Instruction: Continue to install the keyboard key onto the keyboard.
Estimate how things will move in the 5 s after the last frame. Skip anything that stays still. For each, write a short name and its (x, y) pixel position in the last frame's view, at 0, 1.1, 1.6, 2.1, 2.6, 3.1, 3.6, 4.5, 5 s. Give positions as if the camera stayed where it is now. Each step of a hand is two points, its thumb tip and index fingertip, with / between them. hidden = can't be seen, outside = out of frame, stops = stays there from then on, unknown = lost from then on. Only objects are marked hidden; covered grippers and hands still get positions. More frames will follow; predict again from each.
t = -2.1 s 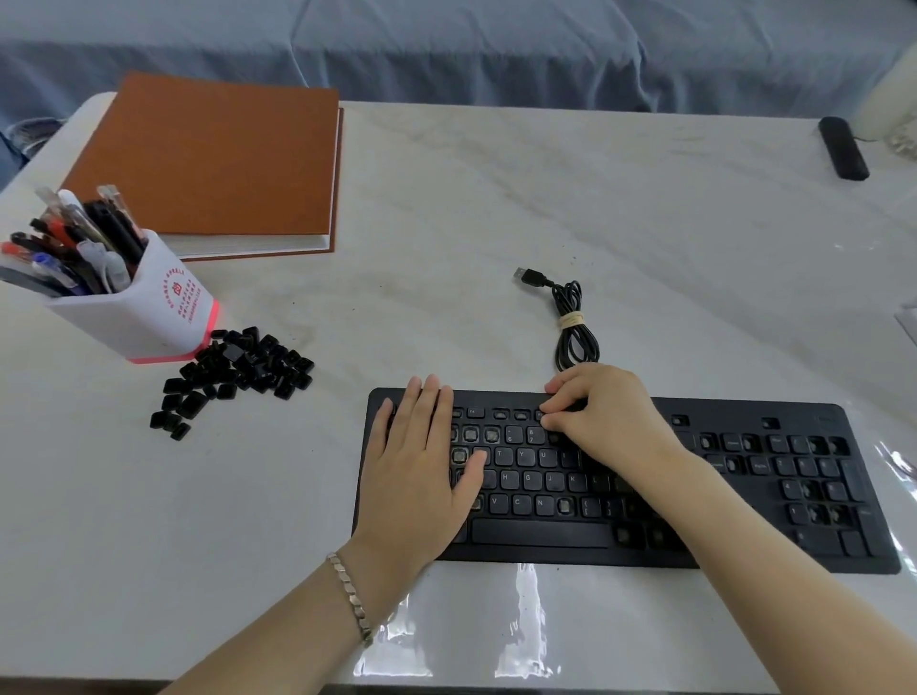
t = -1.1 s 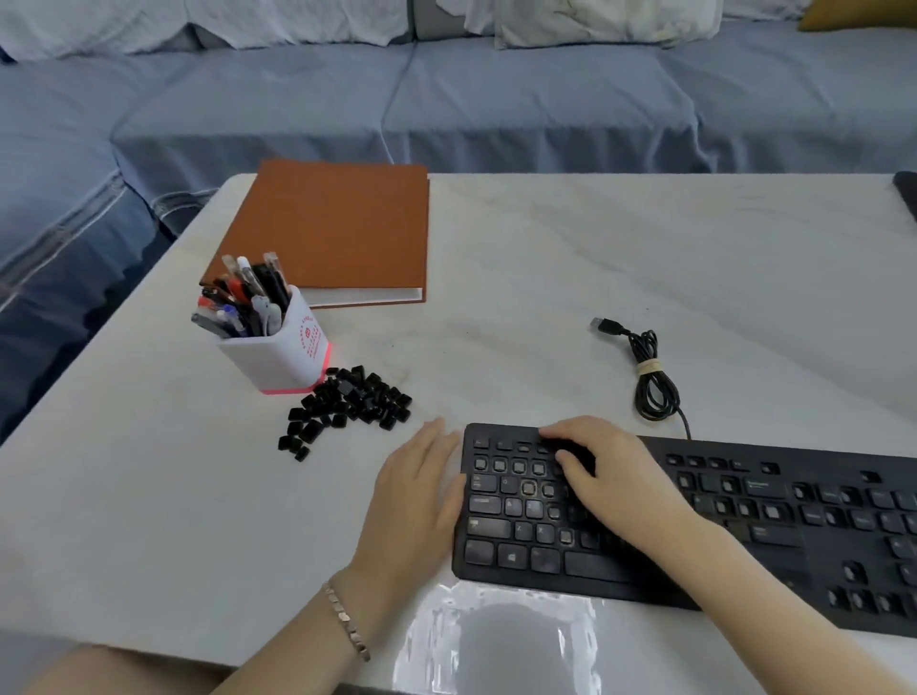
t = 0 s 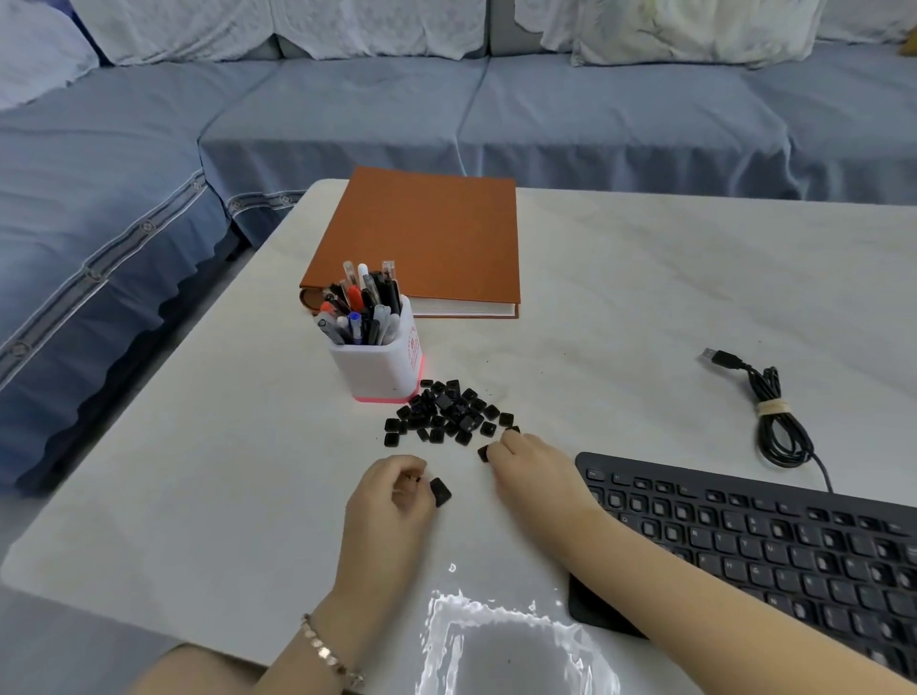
square black keycap: (486, 453) (617, 482) (771, 527) (903, 592) outside (912, 552) (886, 550) (881, 548) (890, 549)
small black function keycap: (415, 477) (540, 484) (639, 523) (680, 563) (689, 561) (686, 561) (689, 564) (684, 559) (682, 554)
left hand: (426, 480)/(432, 473) (550, 495)/(554, 469) (649, 541)/(654, 506) (702, 571)/(741, 571) (717, 567)/(755, 563) (716, 569)/(754, 566) (716, 569)/(757, 569) (713, 564)/(738, 522) (715, 557)/(739, 526)
right hand: (525, 514)/(505, 484) (615, 502)/(602, 462) (774, 565)/(742, 515) (873, 598)/(885, 572) (901, 567)/(916, 536) (908, 552)/(906, 539) (874, 560)/(859, 531) (878, 555)/(882, 559) (906, 573)/(877, 542)

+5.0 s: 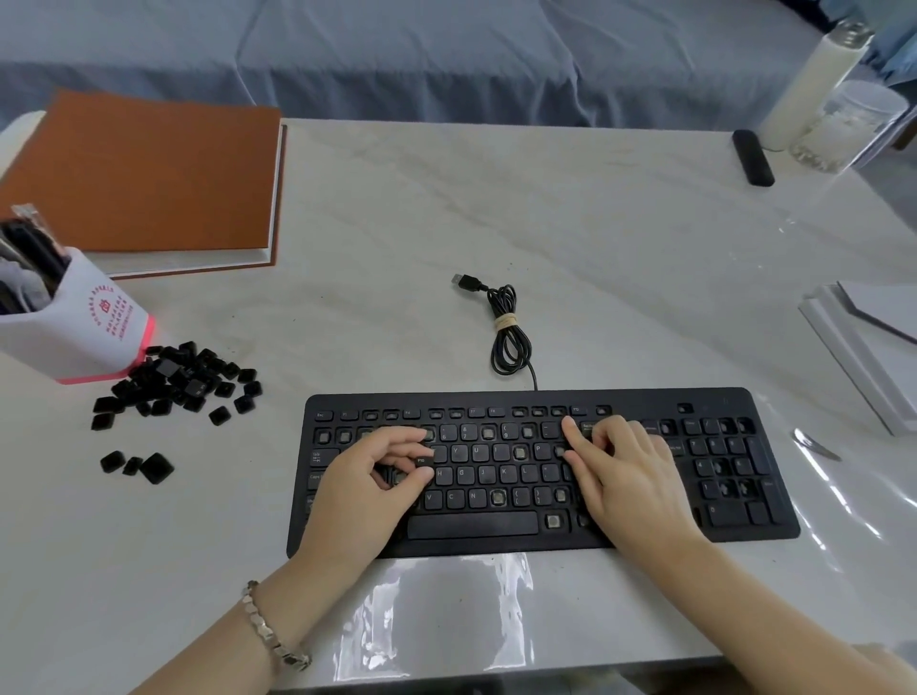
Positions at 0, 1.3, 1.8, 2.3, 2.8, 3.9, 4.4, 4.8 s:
small black function keycap: (390, 473) (538, 444) (544, 409) (540, 409) (544, 410) hidden hidden hidden
wide black keycap: (156, 469) (156, 469) (156, 469) (156, 469) (156, 469) (159, 473) (133, 448) (128, 437)
left hand: (428, 469)/(434, 436) (500, 449)/(491, 418) (463, 448)/(435, 401) (461, 447)/(435, 397) (463, 448)/(435, 401) (168, 468)/(174, 458) (110, 443)/(121, 438) (108, 435)/(124, 420)
right hand: (572, 445)/(568, 425) (531, 458)/(533, 446) (544, 413)/(540, 407) (538, 415)/(536, 409) (559, 463)/(553, 424) (292, 440)/(280, 439) (234, 417)/(208, 419) (224, 434)/(212, 412)

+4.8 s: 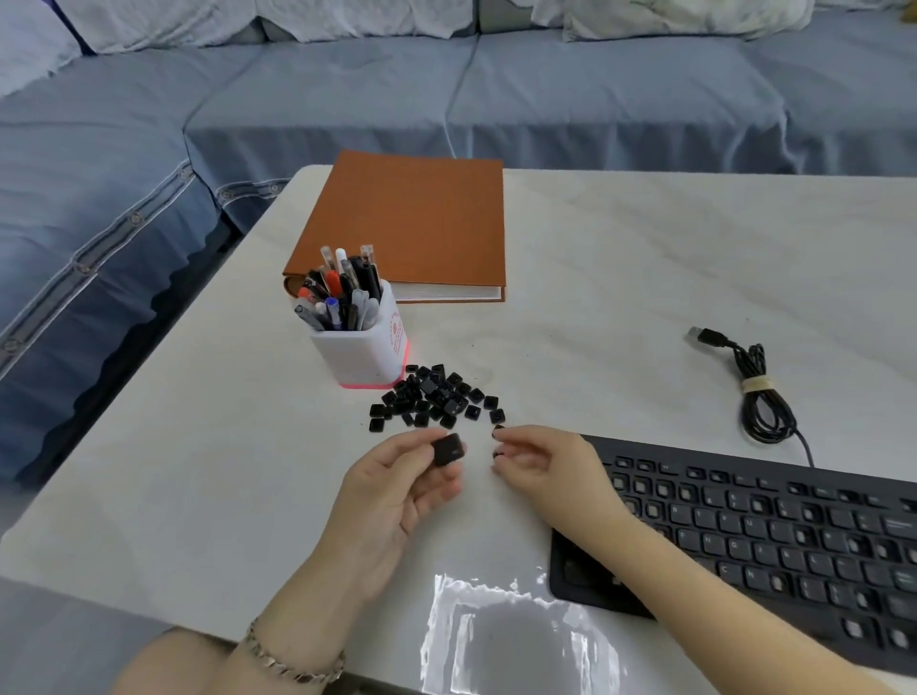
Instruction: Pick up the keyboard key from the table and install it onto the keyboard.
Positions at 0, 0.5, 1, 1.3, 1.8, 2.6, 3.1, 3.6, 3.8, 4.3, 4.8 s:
wide black keycap: (447, 450) (525, 490) (592, 526) (626, 551) (673, 561) (808, 626) (862, 644) outside outside (870, 632) (855, 628)
square black keycap: (499, 453) (678, 490) (750, 547) (900, 592) outside (886, 656) outside outside outside hidden hidden
left hand: (432, 446)/(450, 435) (520, 496)/(520, 484) (585, 529)/(581, 516) (613, 554)/(621, 543) (654, 559)/(666, 549) (791, 632)/(804, 603) (843, 646)/(841, 643) (888, 671)/(915, 692) (793, 604)/(798, 593) (754, 619)/(765, 578) (752, 612)/(763, 579)
right hand: (499, 458)/(486, 436) (677, 522)/(654, 464) (714, 565)/(729, 529) (851, 605)/(892, 588) outside (867, 661)/(845, 635) (848, 655)/(864, 631) outside/(907, 651) outside (868, 643)/(849, 603) (855, 641)/(846, 607)

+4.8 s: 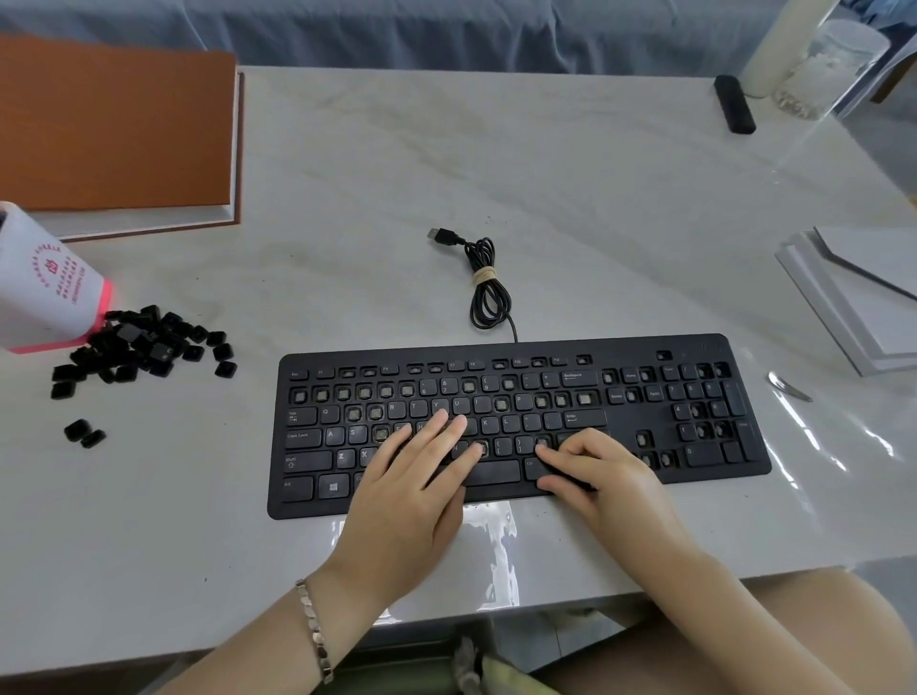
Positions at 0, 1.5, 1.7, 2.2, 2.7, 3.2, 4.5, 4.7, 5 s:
square black keycap: hidden (577, 409) (571, 411) (560, 399) (547, 399) stops
right hand: (540, 478)/(534, 453) (564, 417)/(566, 390) (557, 427)/(561, 388) (547, 409)/(556, 391) (539, 405)/(536, 388) (539, 403)/(536, 384) (542, 399)/(544, 399) (550, 421)/(552, 390) (551, 417)/(552, 388)

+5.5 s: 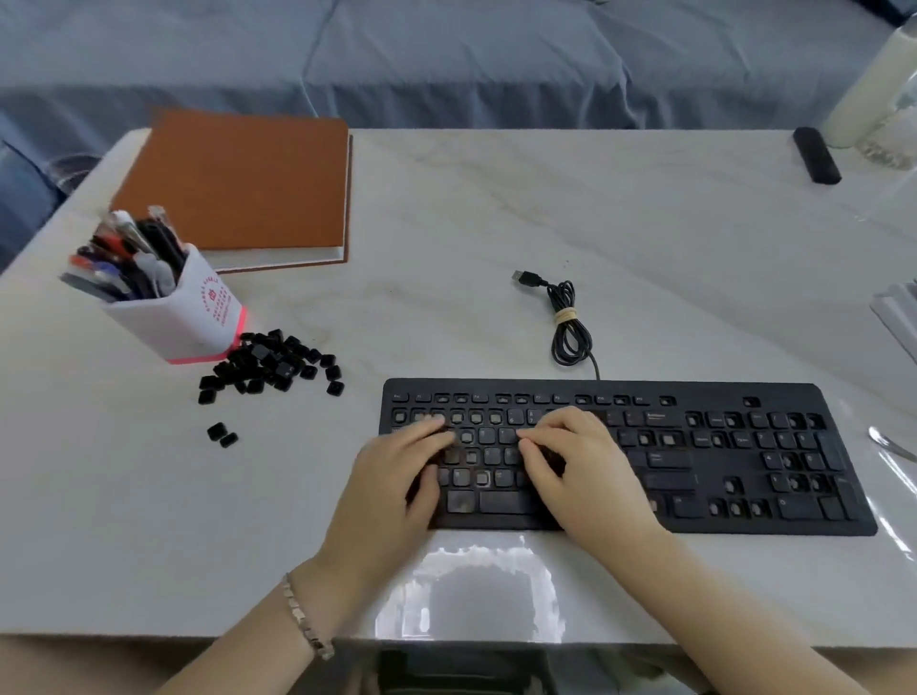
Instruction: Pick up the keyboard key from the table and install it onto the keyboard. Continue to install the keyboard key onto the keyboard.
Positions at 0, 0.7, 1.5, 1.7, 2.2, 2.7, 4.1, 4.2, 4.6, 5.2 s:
square black keycap: (216, 431) (255, 426) (306, 420) (357, 427) (430, 433) (501, 437) (592, 413) (591, 413) (592, 413) hidden
small black function keycap: (229, 440) (225, 435) (294, 393) (346, 397) (487, 420) hidden hidden hidden hidden (673, 451)
black keycap: (335, 388) (323, 388) (350, 377) (391, 390) (498, 426) hidden hidden hidden hidden hidden
left hand: (433, 463)/(452, 429) (228, 450)/(223, 456) (328, 401)/(324, 410) (378, 410)/(374, 424) (434, 417)/(449, 416) (498, 443)/(508, 427) (529, 439)/(532, 407) (528, 440)/(531, 408) (549, 444)/(565, 415) (562, 449)/(574, 419)
right hand: (521, 437)/(513, 435) (327, 388)/(319, 379) (341, 393)/(333, 401) (361, 392)/(348, 385) (482, 407)/(474, 396) (500, 442)/(495, 431) (589, 416)/(581, 396) (590, 427)/(582, 405) (593, 443)/(594, 419) (660, 443)/(627, 413)

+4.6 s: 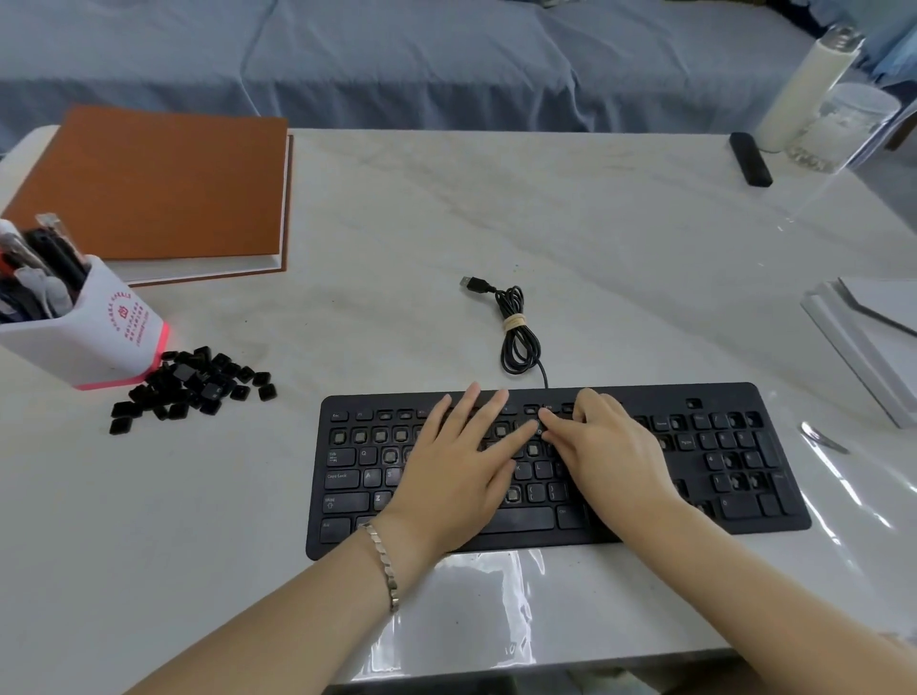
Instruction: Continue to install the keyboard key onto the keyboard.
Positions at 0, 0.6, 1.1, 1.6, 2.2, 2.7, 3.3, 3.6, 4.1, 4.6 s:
small black function keycap: hidden (622, 465) (599, 446) (571, 422) (578, 446) (583, 467) (627, 419) (617, 397) (615, 403) (615, 405)
left hand: (503, 458)/(520, 426) (517, 462)/(529, 429) (513, 459)/(525, 431) (450, 449)/(450, 411) (450, 449)/(451, 410) (450, 451)/(452, 413) (512, 431)/(510, 405) (553, 429)/(551, 402) stops
right hand: (549, 453)/(549, 428) (614, 450)/(580, 422) (592, 429)/(581, 417) (565, 437)/(550, 406) (553, 453)/(562, 437) (562, 482)/(570, 464) (612, 422)/(613, 411) (612, 399)/(607, 378) (621, 403)/(613, 385) (628, 412)/(627, 401)

